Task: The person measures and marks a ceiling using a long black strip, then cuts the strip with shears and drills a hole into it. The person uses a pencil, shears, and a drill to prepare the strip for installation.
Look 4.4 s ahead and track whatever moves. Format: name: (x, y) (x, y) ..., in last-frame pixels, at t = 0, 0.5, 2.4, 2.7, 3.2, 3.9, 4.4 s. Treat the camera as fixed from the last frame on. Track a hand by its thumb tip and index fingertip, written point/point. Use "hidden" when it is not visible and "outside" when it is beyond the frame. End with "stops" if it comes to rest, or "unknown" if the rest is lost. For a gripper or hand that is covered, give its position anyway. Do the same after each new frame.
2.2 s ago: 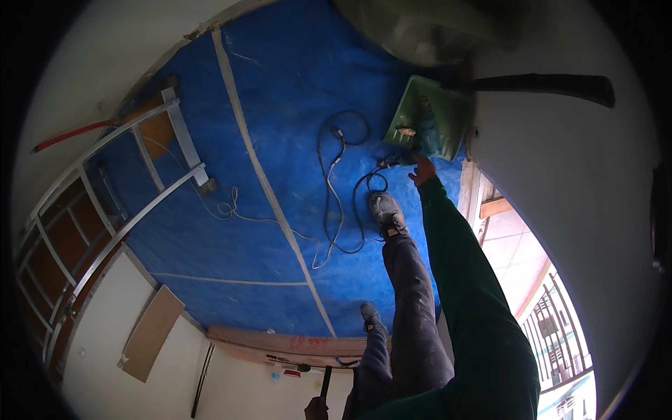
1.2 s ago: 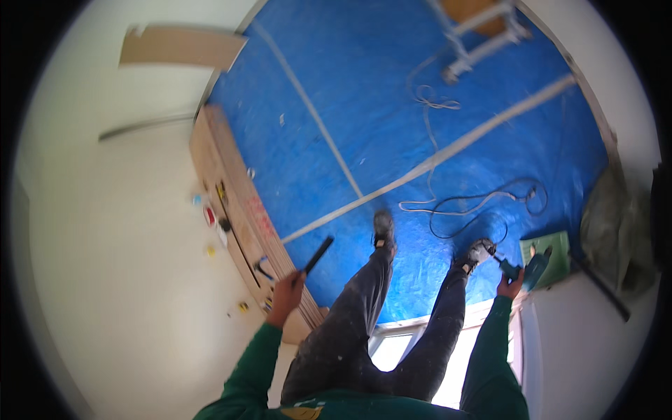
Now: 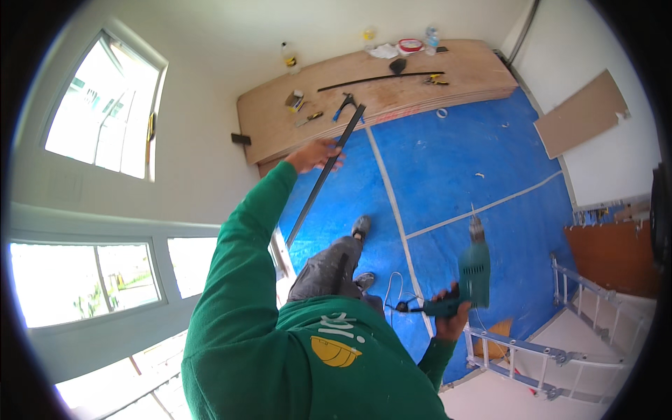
teal corded electric drill: (474, 275) (456, 193) (432, 106) (439, 103) (435, 91) (434, 89) (433, 86)
short black strip: (327, 170) (333, 125) (384, 107) (396, 108) stops
left hand: (340, 149)/(343, 149) (348, 103)/(350, 108) (401, 108)/(403, 102) (412, 104)/(414, 100) (405, 107)/(408, 100) stops
right hand: (467, 305)/(461, 280) (459, 207)/(454, 203) (432, 111)/(440, 107) (437, 107)/(445, 106) (435, 93)/(443, 91) (434, 90)/(442, 89) (432, 87)/(439, 87)

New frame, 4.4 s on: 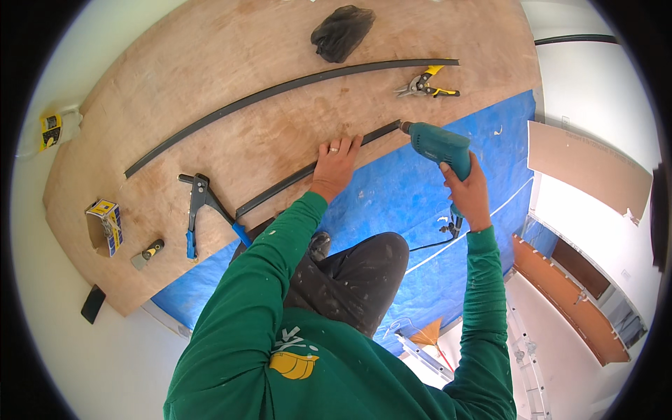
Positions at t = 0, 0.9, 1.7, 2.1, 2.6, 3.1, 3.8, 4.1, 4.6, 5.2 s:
teal corded electric drill: (441, 146) (442, 144) (444, 147) (432, 161) (437, 162) (437, 165) (438, 166) (439, 162) (446, 142) (444, 138)
right hand: (442, 163)/(455, 151) (442, 163)/(452, 156) (445, 170)/(455, 159) (432, 184)/(450, 152) (440, 183)/(451, 155) (438, 188)/(449, 161) (437, 191)/(450, 165) (442, 186)/(453, 155) (456, 165)/(457, 132) (459, 159)/(455, 125)

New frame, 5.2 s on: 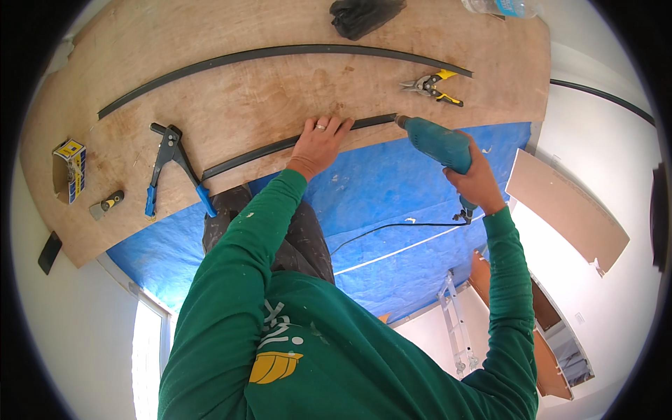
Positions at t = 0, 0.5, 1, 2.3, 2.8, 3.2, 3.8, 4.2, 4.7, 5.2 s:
teal corded electric drill: (439, 144) (438, 143) (431, 145) (373, 194) (375, 196) (388, 225) (394, 295) (382, 306) (313, 369) (295, 411)
short black strip: (298, 140) (298, 140) (298, 140) (298, 133) (298, 134) (298, 134) (300, 126) (299, 96) (416, 178) (461, 264)
left hand: (335, 136)/(350, 117) (335, 136)/(350, 118) (335, 136)/(349, 118) (277, 148)/(276, 135) (279, 147)/(277, 133) (276, 152)/(262, 130) (261, 147)/(255, 130) (249, 121)/(237, 107) (347, 206)/(343, 192) (441, 276)/(448, 263)
right hand: (448, 170)/(454, 134) (449, 169)/(453, 131) (441, 169)/(449, 135) (376, 221)/(394, 191) (373, 223)/(395, 196) (376, 249)/(401, 232) (377, 312)/(401, 304) (364, 319)/(386, 316) (304, 373)/(313, 373) (292, 413)/(291, 413)

